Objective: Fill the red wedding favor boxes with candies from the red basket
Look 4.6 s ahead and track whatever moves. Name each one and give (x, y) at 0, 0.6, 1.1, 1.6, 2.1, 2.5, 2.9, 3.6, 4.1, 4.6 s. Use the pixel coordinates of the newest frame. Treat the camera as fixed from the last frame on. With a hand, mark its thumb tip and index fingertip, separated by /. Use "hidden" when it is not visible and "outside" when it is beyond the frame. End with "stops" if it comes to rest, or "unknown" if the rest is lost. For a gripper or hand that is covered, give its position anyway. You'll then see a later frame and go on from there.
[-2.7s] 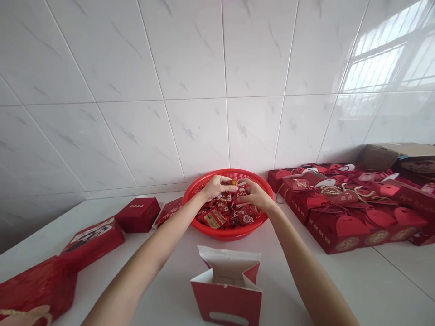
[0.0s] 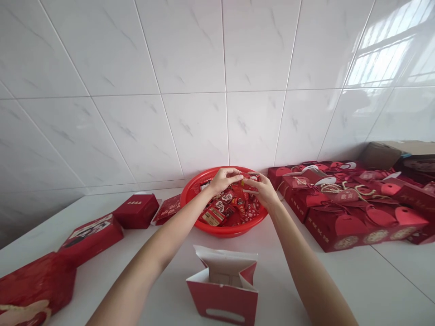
left hand: (246, 177)/(243, 179) (250, 222)/(252, 212) (239, 207)/(247, 202) (240, 216)/(250, 202) (233, 213)/(240, 212) (231, 215)/(237, 215) (239, 185)/(237, 181) (242, 177)/(237, 180) (239, 171)/(236, 176) (199, 211)/(210, 207)

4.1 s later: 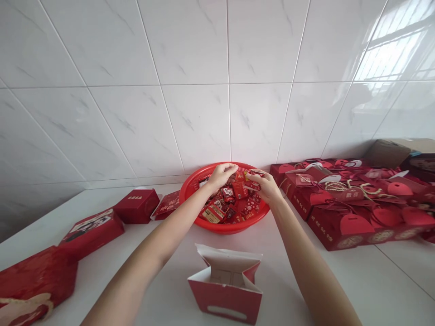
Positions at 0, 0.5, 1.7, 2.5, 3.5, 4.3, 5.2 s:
red favor box with oval window: (226, 288) (226, 288) (226, 288) (226, 288) (226, 288) (226, 288) (231, 276)
handful of red wrapped candies: (252, 179) (253, 180) (253, 180) (253, 180) (236, 200) (276, 222) (244, 227)
left hand: (241, 168)/(238, 172) (200, 207)/(210, 204) (210, 217)/(216, 212) (226, 193)/(223, 189) (217, 203)/(211, 173) (213, 258)/(218, 257) (221, 269)/(229, 239)
right hand: (244, 174)/(250, 173) (245, 174)/(251, 172) (245, 175)/(249, 173) (245, 173)/(248, 172) (222, 204)/(223, 192) (245, 233)/(243, 221) (229, 242)/(222, 237)

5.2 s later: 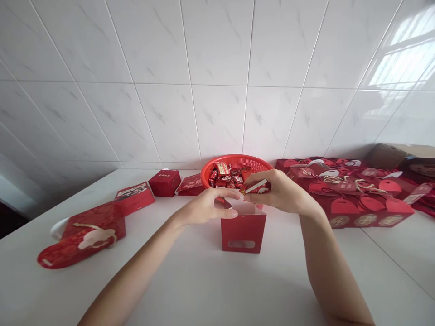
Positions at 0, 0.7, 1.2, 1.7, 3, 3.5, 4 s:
left hand: (239, 215)/(243, 201) (240, 213)/(244, 199) (239, 212)/(242, 192) (240, 203)/(242, 189) (237, 199)/(238, 196) (236, 199)/(239, 190) (233, 198)/(236, 193)
right hand: (246, 196)/(241, 194) (238, 185)/(243, 187) (251, 177)/(252, 182) (257, 208)/(252, 189) (254, 196)/(254, 201) (250, 204)/(248, 198) (251, 198)/(248, 198)

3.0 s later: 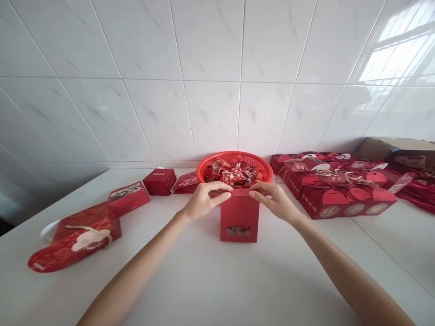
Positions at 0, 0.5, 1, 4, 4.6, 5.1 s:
red favor box with cartoon couple: (128, 197) (128, 197) (128, 197) (128, 197) (124, 186) (121, 179)
left hand: (232, 194)/(234, 191) (231, 195)/(234, 185) (229, 194)/(232, 188) (209, 180)/(209, 182) unknown
right hand: (249, 191)/(249, 196) (245, 198)/(243, 193) (247, 193)/(243, 193) (315, 179)/(322, 169) (272, 216)/(267, 211) (260, 229)/(254, 227)

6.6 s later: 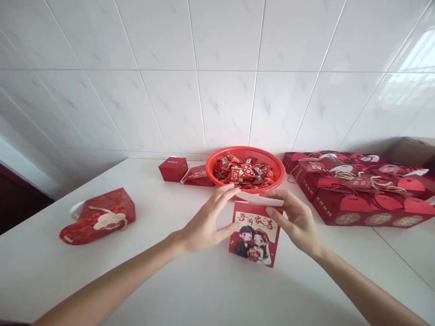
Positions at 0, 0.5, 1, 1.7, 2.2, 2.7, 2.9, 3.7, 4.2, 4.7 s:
red favor box with cartoon couple: (255, 232) (252, 223) (254, 228) stops
left hand: (238, 223)/(242, 189) (246, 197)/(248, 192) (248, 198)/(250, 202) (238, 191)/(245, 180) (240, 188)/(237, 185) (238, 159)/(235, 164) (238, 159)/(235, 162) (236, 165)/(240, 165) (241, 180)/(245, 171) (240, 164)/(242, 155)
right hand: (267, 206)/(265, 196) (260, 190)/(257, 193) (266, 179)/(262, 188) (249, 190)/(248, 170) (252, 167)/(254, 162) (252, 161)/(255, 160) (252, 160)/(254, 159) (258, 158)/(260, 159) stops

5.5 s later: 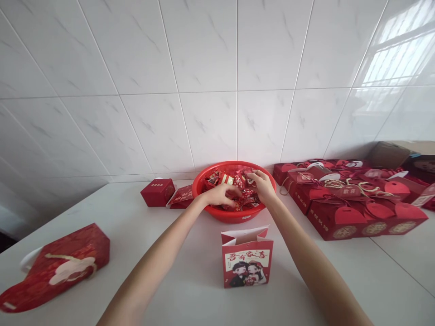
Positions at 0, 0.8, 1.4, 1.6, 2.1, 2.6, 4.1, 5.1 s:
left hand: (233, 204)/(240, 198) (234, 212)/(240, 215) (235, 211)/(241, 208) (232, 211)/(241, 210) (236, 191)/(240, 184) (231, 181)/(230, 174) (239, 198)/(244, 190) (244, 192)/(244, 195)
right hand: (244, 173)/(248, 175) (242, 175)/(247, 176) (246, 173)/(250, 174) (245, 173)/(250, 174) (247, 172)/(251, 175) (245, 173)/(250, 177) (249, 170)/(253, 174) (252, 169)/(257, 172)

